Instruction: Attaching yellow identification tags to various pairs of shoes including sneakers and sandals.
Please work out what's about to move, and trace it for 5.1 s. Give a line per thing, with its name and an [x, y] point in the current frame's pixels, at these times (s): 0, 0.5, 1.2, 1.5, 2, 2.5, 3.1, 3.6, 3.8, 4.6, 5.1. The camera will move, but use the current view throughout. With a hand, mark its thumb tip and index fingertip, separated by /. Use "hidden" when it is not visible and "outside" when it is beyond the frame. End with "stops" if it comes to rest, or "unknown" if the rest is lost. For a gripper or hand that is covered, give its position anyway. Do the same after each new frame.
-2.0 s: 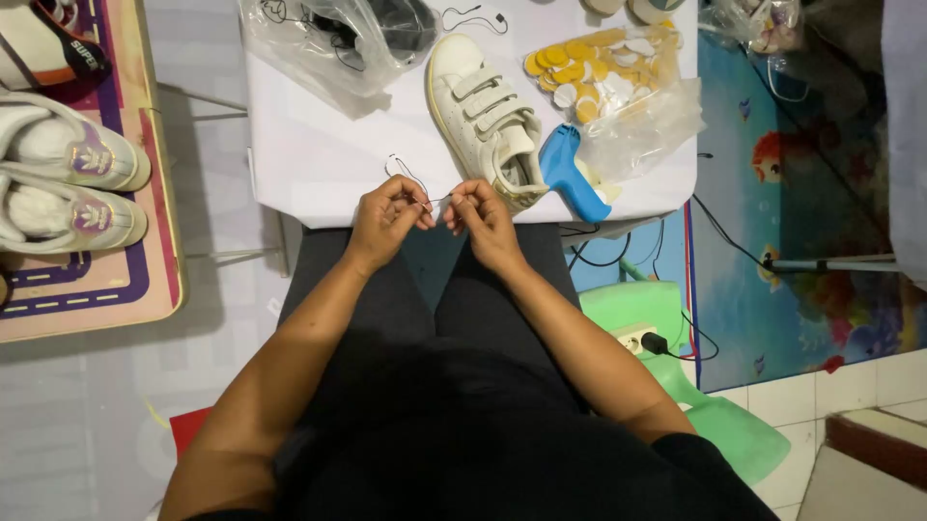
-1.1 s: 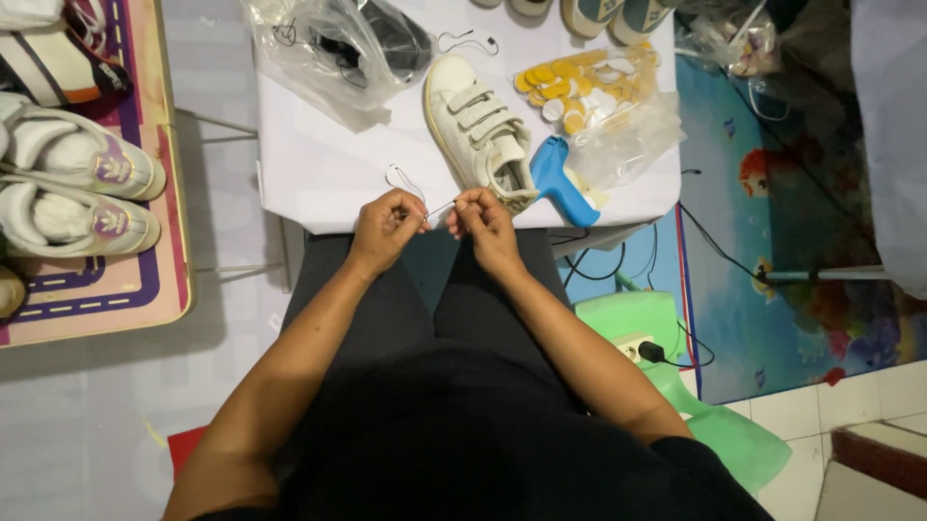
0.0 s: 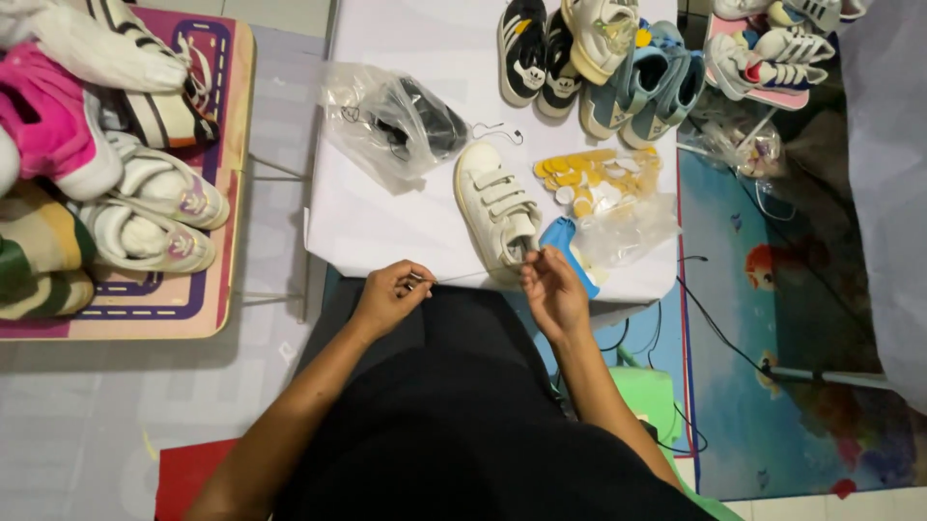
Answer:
black tag string: [477, 274] [474, 275] [475, 273] [478, 279] [486, 284] [491, 283] [484, 286] [506, 291] [495, 287] [506, 288] [488, 285]
round yellow and white tag: [411, 282] [417, 276] [429, 281] [431, 287] [428, 288] [442, 292] [476, 296] [499, 293] [467, 291] [442, 302] [444, 279]
round yellow and white tag: hidden hidden hidden hidden [448, 290] [460, 290] [484, 295] [510, 293] [480, 296] [467, 295] [449, 281]
left hand: [424, 288]/[428, 281] [424, 282]/[421, 273] [419, 283]/[429, 279] [425, 284]/[434, 279] [439, 290]/[442, 286] [435, 290]/[434, 290] [414, 276]/[413, 267] [430, 285]/[431, 266] [466, 328]/[467, 268] [453, 301]/[446, 306] [420, 273]/[428, 273]
right hand: [550, 252]/[546, 251] [547, 260]/[542, 259] [540, 256]/[534, 254] [547, 267]/[542, 267] [552, 273]/[546, 272] [563, 271]/[558, 273] [576, 265]/[570, 264] [558, 274]/[550, 271] [552, 290]/[543, 288] [590, 285]/[581, 279] [584, 280]/[578, 275]

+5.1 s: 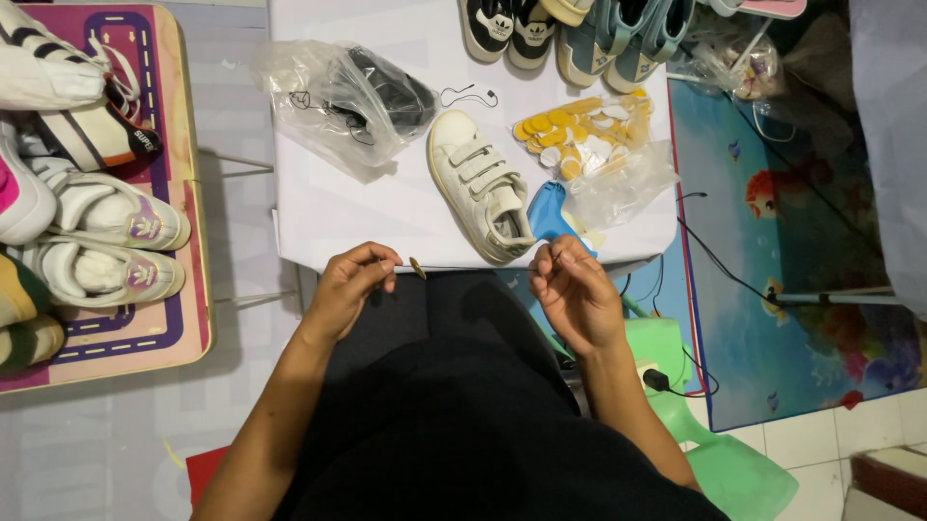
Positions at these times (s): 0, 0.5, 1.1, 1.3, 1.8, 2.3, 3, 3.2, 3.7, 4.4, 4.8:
black tag string: [463, 269] [458, 258] [452, 255] [453, 255] [449, 253] [450, 255] [452, 300] [451, 300] [444, 301] hidden hidden
round yellow and white tag: [414, 268] [382, 239] [377, 247] [386, 246] [379, 239] [392, 254] [413, 281] [418, 289] [432, 306] [411, 311] [399, 314]
round yellow and white tag: [420, 269] [420, 255] [414, 248] [414, 248] [410, 245] [406, 247] [429, 278] [436, 286] [451, 307] [512, 273] [445, 311]
left hand: [390, 263]/[399, 261] [379, 255]/[374, 239] [371, 249]/[374, 237] [369, 248]/[372, 238] [367, 242]/[369, 235] [367, 242]/[367, 235] [442, 285]/[447, 281] [440, 285]/[444, 281] [437, 282]/[440, 278] [454, 307]/[446, 327] [412, 275]/[400, 305]
right hand: [565, 254]/[558, 249] [568, 249]/[559, 244] [563, 249]/[553, 245] [562, 249]/[553, 245] [561, 248]/[552, 244] [539, 248]/[530, 247] [446, 309]/[437, 275] [442, 310]/[437, 279] [445, 311]/[442, 289] [515, 270]/[514, 255] [445, 312]/[433, 302]

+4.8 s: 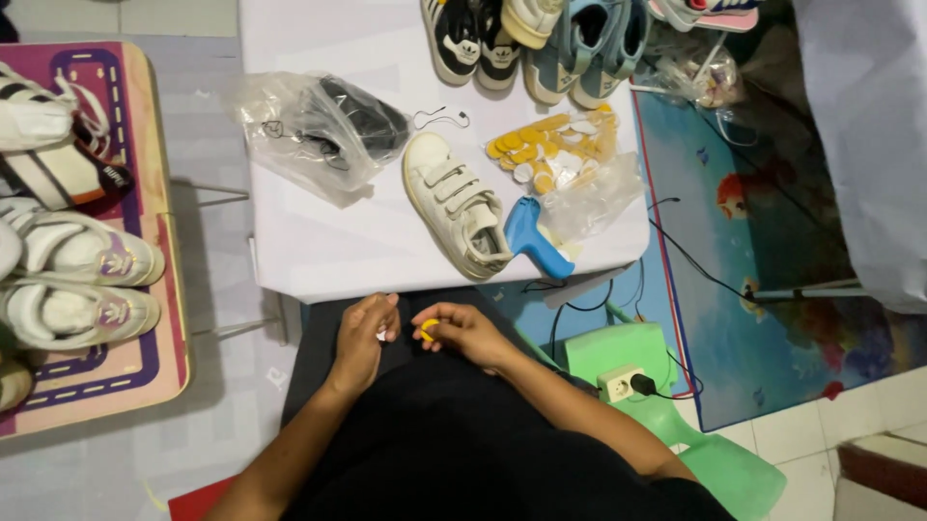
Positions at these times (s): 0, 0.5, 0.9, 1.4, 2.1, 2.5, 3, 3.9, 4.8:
white velcro sneaker: [455, 204] [455, 204] [455, 204] [455, 204] [455, 204] [455, 204] [429, 202] [433, 242] [433, 242]
black tag string: hidden hidden hidden hidden [388, 271] [393, 279] [386, 283] [398, 322] [450, 270]
round yellow and white tag: [382, 334] [376, 331] [365, 326] [314, 288] [370, 291] [370, 296] [355, 307] [376, 327] [376, 291]
round yellow and white tag: [429, 329] [427, 324] [446, 305] hidden hidden hidden hidden hidden hidden
left hand: [393, 295]/[383, 325] [385, 295]/[373, 324] [371, 288]/[358, 318] [309, 245]/[295, 280] [367, 254]/[371, 278] [367, 260]/[374, 281] [352, 272]/[360, 294] [374, 297]/[386, 297] [360, 281]/[372, 285]
right hand: [428, 329]/[417, 320] [428, 316]/[421, 307] [439, 315]/[443, 300] [523, 275]/[537, 265] [630, 201]/[595, 200] [604, 246]/[596, 239] [443, 294]/[445, 265] [415, 346]/[403, 334] [531, 265]/[511, 272]

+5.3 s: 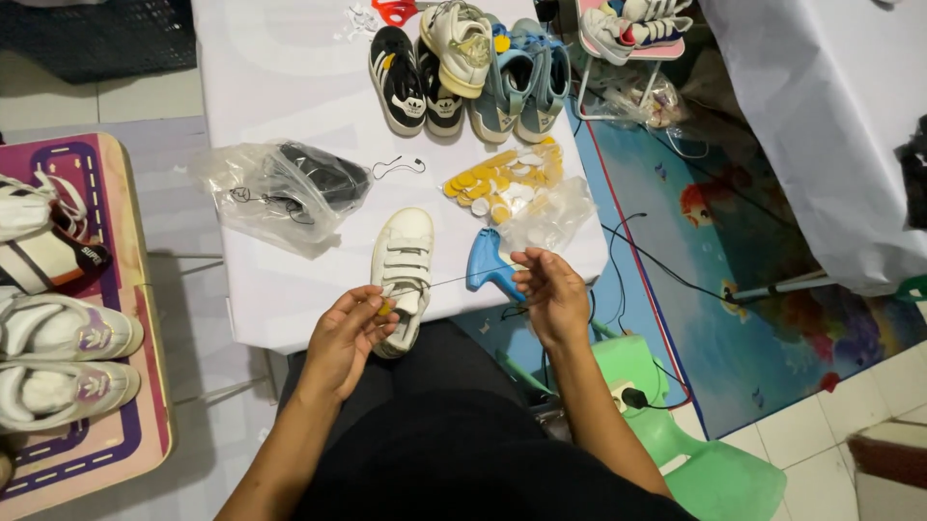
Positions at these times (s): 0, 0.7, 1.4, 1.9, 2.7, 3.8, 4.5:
black tag string: [450, 281] [437, 302] [421, 293] [428, 288] [402, 297] [428, 284] [420, 285]
round yellow and white tag: [385, 307] [369, 311] [358, 313] [369, 288] hidden hidden [370, 285]
left hand: [377, 301]/[379, 292] [372, 312]/[371, 300] [360, 307]/[356, 301] [375, 288]/[366, 281] [390, 301]/[384, 277] [403, 317]/[390, 316] [360, 290]/[357, 278]
right hand: [549, 257]/[531, 248] [517, 272]/[502, 272] [500, 286]/[495, 263] [504, 282]/[498, 266] [446, 314]/[436, 302] [487, 284]/[481, 261] [493, 292]/[489, 274]

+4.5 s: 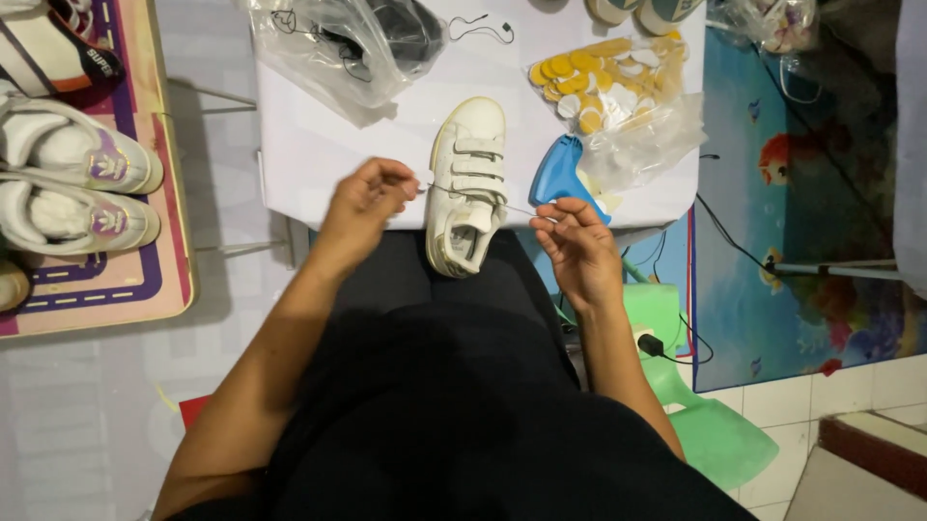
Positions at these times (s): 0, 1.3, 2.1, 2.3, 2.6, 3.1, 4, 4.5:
white velcro sneaker: [468, 185] [468, 185] [468, 185] [468, 185] [468, 185] [468, 183] [439, 173] [435, 168]
black tag string: [481, 200] [442, 202] [500, 193] [515, 190] [501, 202] [473, 188] hidden hidden
round yellow and white tag: [423, 187] [398, 199] [502, 250] [550, 217] [538, 206] hidden hidden hidden
left hand: [411, 189]/[409, 174] [413, 197]/[415, 194] [499, 254]/[518, 235] [453, 191]/[461, 175] [463, 193]/[462, 177] [460, 193]/[445, 183] [438, 165]/[438, 169] [425, 169]/[427, 175]
right hand: [562, 226]/[562, 203] [513, 269]/[500, 258] [501, 256]/[491, 236] [541, 219]/[532, 208] [534, 211]/[533, 193] [488, 208]/[500, 184] [471, 191]/[475, 164] [462, 178]/[475, 154]

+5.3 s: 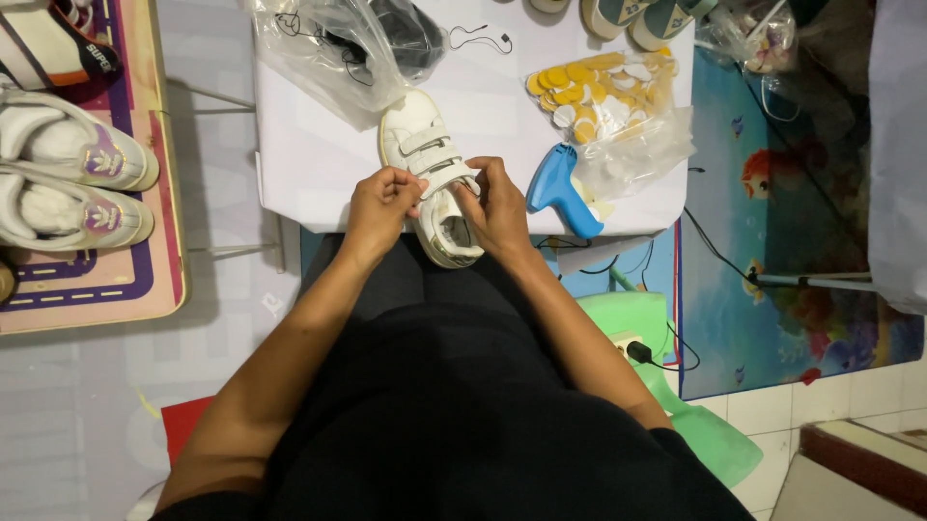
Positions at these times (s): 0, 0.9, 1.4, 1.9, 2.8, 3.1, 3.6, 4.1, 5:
white velcro sneaker: [430, 177] [443, 173] [449, 178] [446, 178] [447, 170] stops
black tag string: hidden hidden [504, 214] [500, 216] [497, 224] [495, 227] [494, 201] [510, 199] [488, 203]
round yellow and white tag: hidden [559, 214] [547, 223] [536, 233] [501, 241] [476, 197] [432, 177] [441, 189] [462, 213]
left hand: [421, 187]/[422, 186] [454, 197]/[445, 168] [446, 186]/[462, 185] [446, 185]/[463, 180] [497, 263]/[495, 191] [481, 217]/[483, 177] [440, 188]/[435, 166] [436, 190]/[430, 175] [455, 209]/[450, 209]
right hand: [455, 185]/[470, 164] [556, 210]/[558, 184] [539, 227]/[540, 198] [543, 218]/[525, 209] [512, 235]/[492, 198] [519, 234]/[495, 200] [567, 225]/[559, 193] [606, 227]/[611, 188] [500, 239]/[503, 199]

